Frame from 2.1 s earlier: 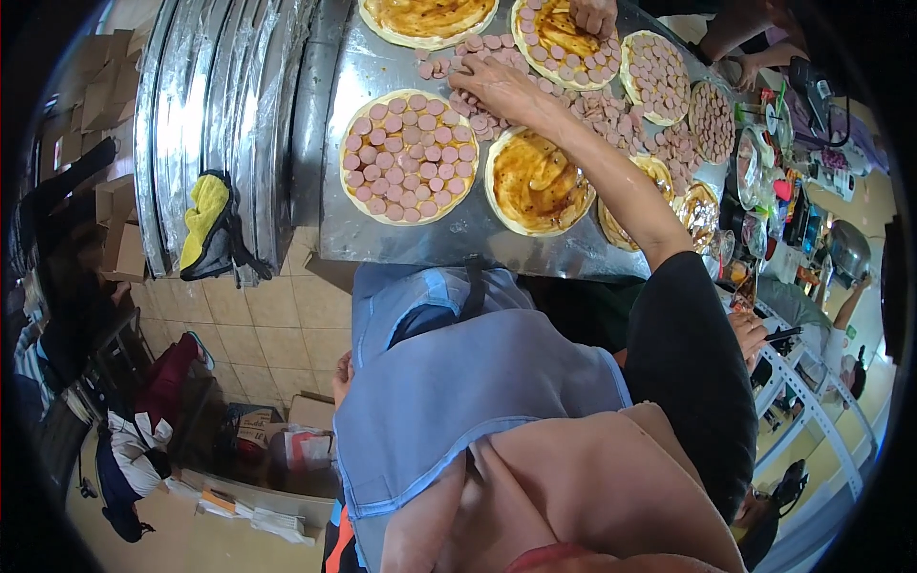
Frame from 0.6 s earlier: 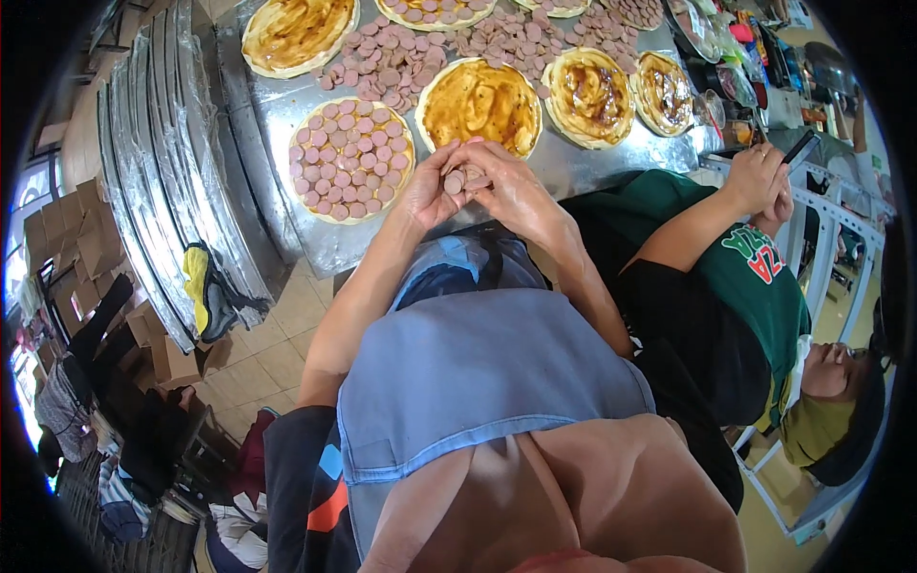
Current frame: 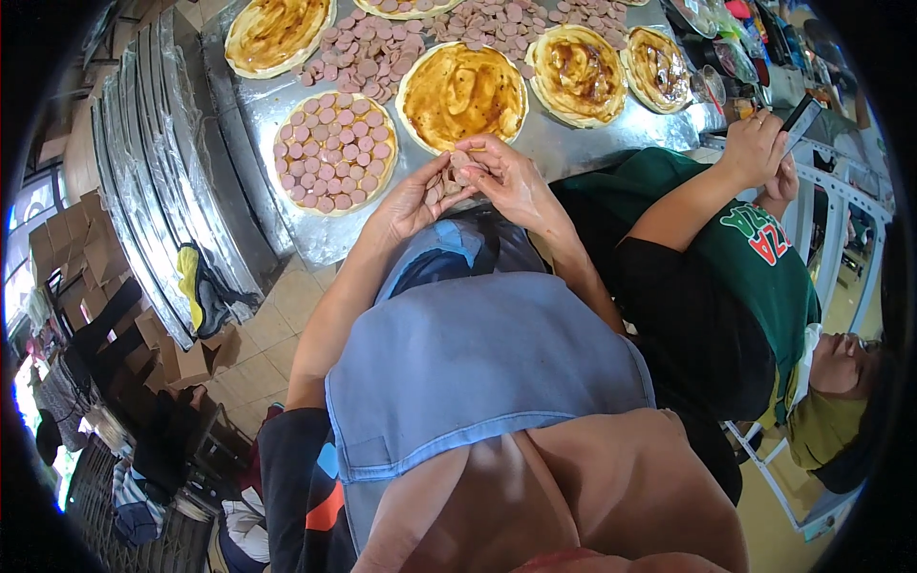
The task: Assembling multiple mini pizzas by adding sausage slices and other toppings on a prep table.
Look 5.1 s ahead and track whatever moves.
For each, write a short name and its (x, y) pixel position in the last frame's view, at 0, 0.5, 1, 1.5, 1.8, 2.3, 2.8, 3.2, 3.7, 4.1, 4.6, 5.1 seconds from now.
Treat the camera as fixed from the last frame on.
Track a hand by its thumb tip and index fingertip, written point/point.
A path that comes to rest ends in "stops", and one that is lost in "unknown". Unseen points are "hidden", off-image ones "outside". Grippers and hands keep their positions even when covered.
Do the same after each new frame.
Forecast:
handful of pink sausage slices: (450, 178) (449, 193) (443, 206) (436, 202) (432, 200) (434, 196) (437, 196) (437, 202) (440, 208) (448, 203) stops
round pink sausage slice: hidden hidden hidden (451, 175) (455, 171) (482, 148) stops
round pink sausage slice: hidden hidden hidden hidden hidden hidden hidden (478, 163) (498, 140) stops
round pink sausage slice: hidden hidden hidden hidden hidden hidden hidden hidden hidden hidden (457, 197) (512, 133)
left hand: (442, 154)/(466, 158) (439, 173)/(459, 184) (432, 189)/(447, 193) (427, 183)/(443, 186) (422, 182)/(439, 185) (424, 184)/(438, 187) (428, 184)/(442, 187) (432, 185)/(447, 191) (435, 192)/(450, 197) (443, 188)/(461, 192) (447, 193)/(461, 197) (448, 194)/(461, 197)
right hand: (468, 168)/(460, 153) (459, 185)/(458, 172) (452, 186)/(447, 187) (457, 172)/(447, 173) (464, 169)/(455, 169) (492, 147)/(492, 139) (468, 174)/(464, 160) (483, 166)/(481, 164) (506, 141)/(510, 134) (500, 144)/(499, 136) (461, 192)/(460, 185) (515, 132)/(515, 130)

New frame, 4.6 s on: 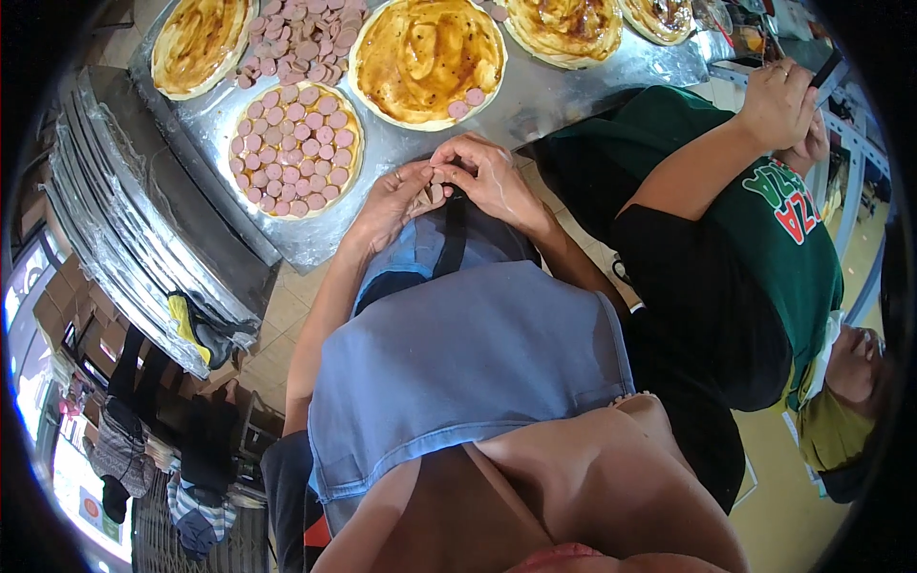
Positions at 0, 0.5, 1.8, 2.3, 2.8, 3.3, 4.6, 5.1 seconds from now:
round pink sausage slice: (438, 173) (492, 86) (483, 81) stops
round pink sausage slice: hidden hidden (443, 165) (460, 121) (493, 63) stops
left hand: (427, 168)/(444, 168) (428, 170)/(444, 168) (429, 161)/(439, 160) (426, 164)/(435, 157) (430, 167)/(439, 163) (429, 161)/(441, 154) (409, 159)/(431, 159) (406, 154)/(429, 149)
right hand: (441, 166)/(440, 157) (495, 85)/(494, 81) (444, 161)/(439, 153) (465, 119)/(462, 115) (500, 71)/(499, 62) (490, 88)/(485, 80) (509, 45)/(501, 35) (497, 61)/(487, 51)

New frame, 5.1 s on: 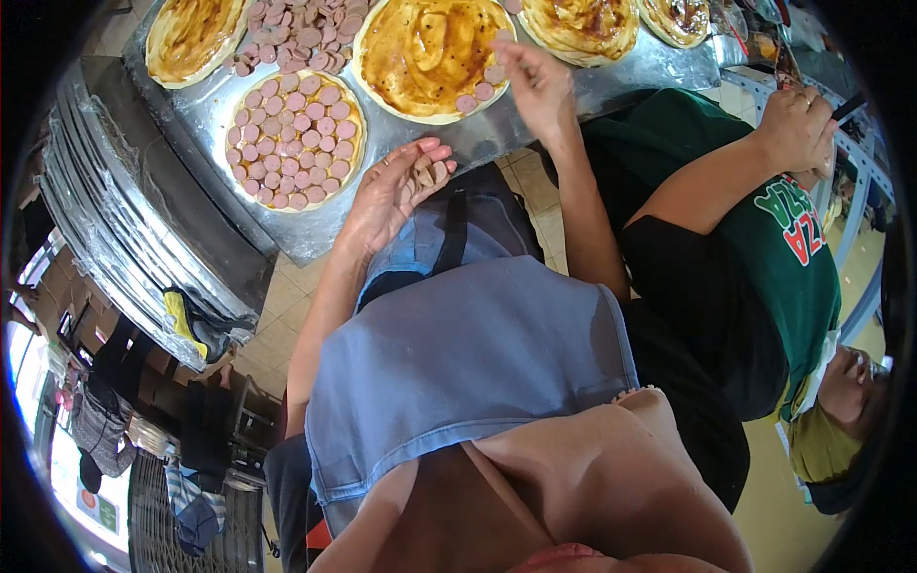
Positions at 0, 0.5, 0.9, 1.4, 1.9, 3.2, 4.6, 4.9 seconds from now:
handful of pink sausage slices: (428, 172) (424, 176) (404, 184) (393, 208) (400, 199) (394, 208) (382, 209) (371, 211)
round pink sausage slice: hidden hidden (419, 131) (414, 121) (431, 116) (445, 110) stops
left hand: (410, 148)/(435, 143) (414, 153)/(432, 141) (397, 163)/(418, 153) (390, 180)/(413, 172) (398, 173)/(420, 170) (394, 181)/(413, 176) (372, 170)/(403, 168) (342, 168)/(386, 174)
right hand: (509, 55)/(499, 43) (436, 178)/(438, 163) (395, 101)/(398, 97) (267, 43)/(271, 38) (429, 132)/(430, 115) (471, 123)/(466, 109) (335, 87)/(348, 75) (272, 53)/(277, 44)

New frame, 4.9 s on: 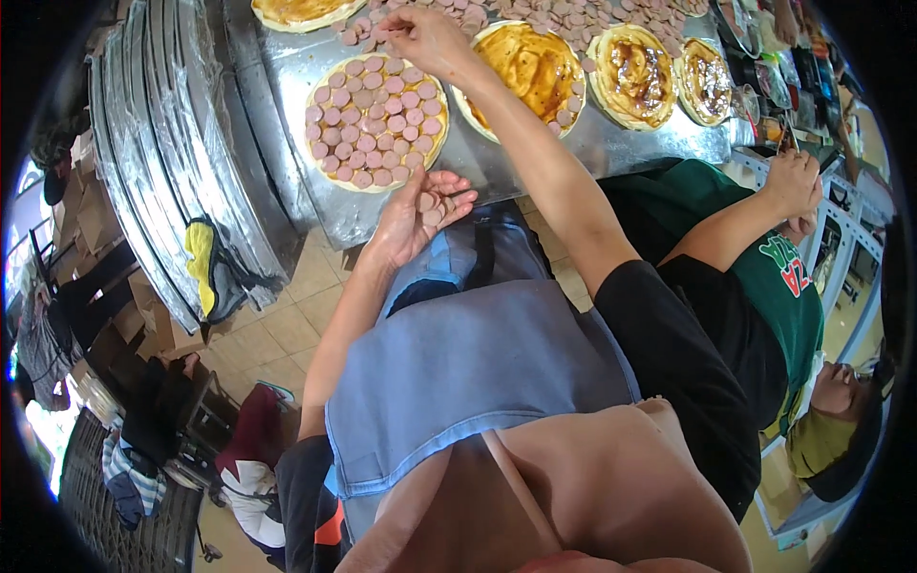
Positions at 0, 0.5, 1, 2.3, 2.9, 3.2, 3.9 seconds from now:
handful of pink sausage slices: (431, 209) (447, 214) (447, 210) (448, 211) (449, 214) (448, 213) (450, 206)
round pink sausage slice: hidden hidden hidden hidden (494, 145) (488, 121) (487, 120)
left hand: (416, 162)/(454, 179) (435, 156)/(473, 174) (444, 166)/(480, 184) (439, 164)/(480, 179) (438, 161)/(481, 178) (439, 164)/(479, 179) (430, 152)/(478, 168)
right hand: (383, 36)/(386, 30) (457, 205)/(452, 190) (504, 148)/(503, 141) (510, 148)/(503, 134) (496, 149)/(489, 144) (493, 123)/(490, 112) (478, 174)/(471, 160)

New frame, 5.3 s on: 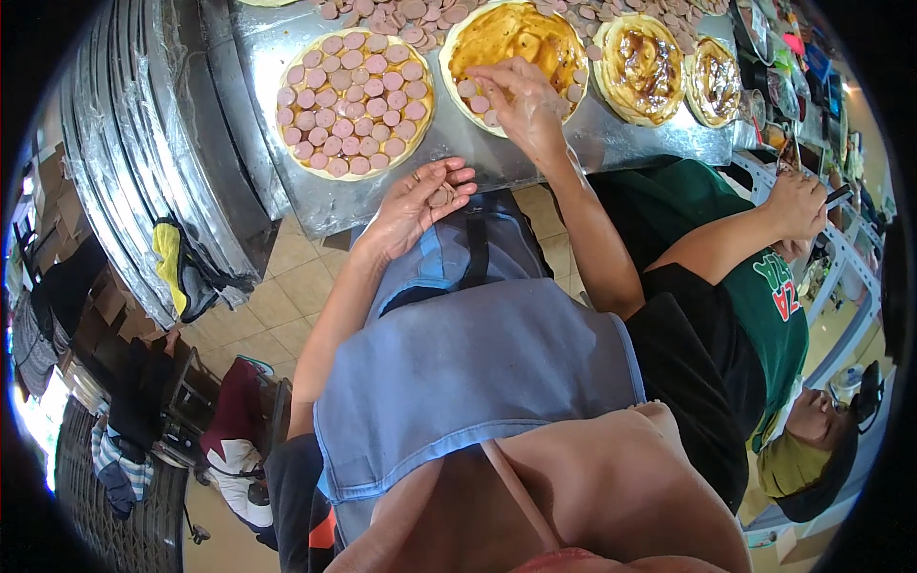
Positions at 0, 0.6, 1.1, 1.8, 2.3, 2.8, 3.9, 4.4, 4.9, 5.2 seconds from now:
handful of pink sausage slices: (440, 195) (443, 186) (448, 188) (454, 189) (453, 183) (457, 177) (449, 180) (452, 171) (453, 172) (447, 176)
round pink sausage slice: hidden hidden (461, 176) (463, 72) stops
round pink sausage slice: hidden hidden hidden hidden hidden (466, 164) (461, 51) stops
round pink sausage slice: hidden hidden hidden hidden hidden hidden hidden hidden (477, 103) (472, 36)
left hand: (439, 166)/(462, 165) (437, 167)/(463, 154) (448, 174)/(468, 155) (465, 182)/(474, 157) (463, 171)/(469, 148) (460, 165)/(453, 135) (456, 166)/(462, 146) (421, 138)/(455, 130) (452, 158)/(460, 128) (458, 162)/(458, 127)
right hand: (484, 84)/(473, 74) (464, 168)/(454, 159) (472, 180)/(458, 172) (471, 71)/(472, 67) (472, 72)/(471, 64) (475, 169)/(472, 154) (483, 60)/(466, 50) (469, 147)/(457, 135) (479, 101)/(477, 96) (474, 37)/(476, 27)

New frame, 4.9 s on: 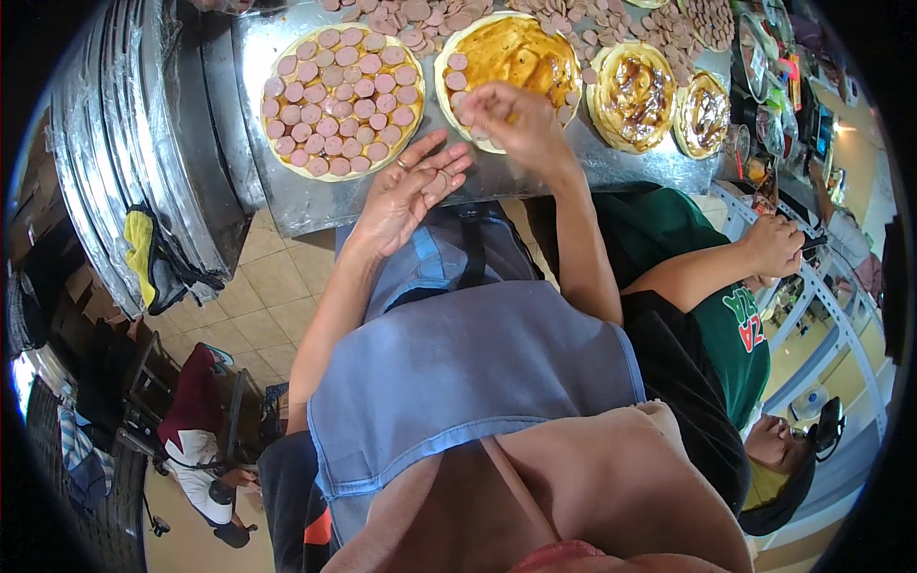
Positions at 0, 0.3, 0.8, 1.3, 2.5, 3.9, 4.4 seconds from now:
round pink sausage slice: (467, 115) (471, 45) stops
left hand: (435, 169)/(446, 137) (441, 174)/(444, 136) (429, 150)/(448, 129) (400, 131)/(446, 122) (437, 168)/(440, 129) (251, 29)/(245, 5) (286, 13)/outside
right hand: (470, 114)/(468, 108) (473, 47)/(477, 37) (483, 45)/(488, 38) (448, 169)/(442, 148) (515, 52)/(492, 35) (463, 20)/outside (461, 18)/(479, 3)

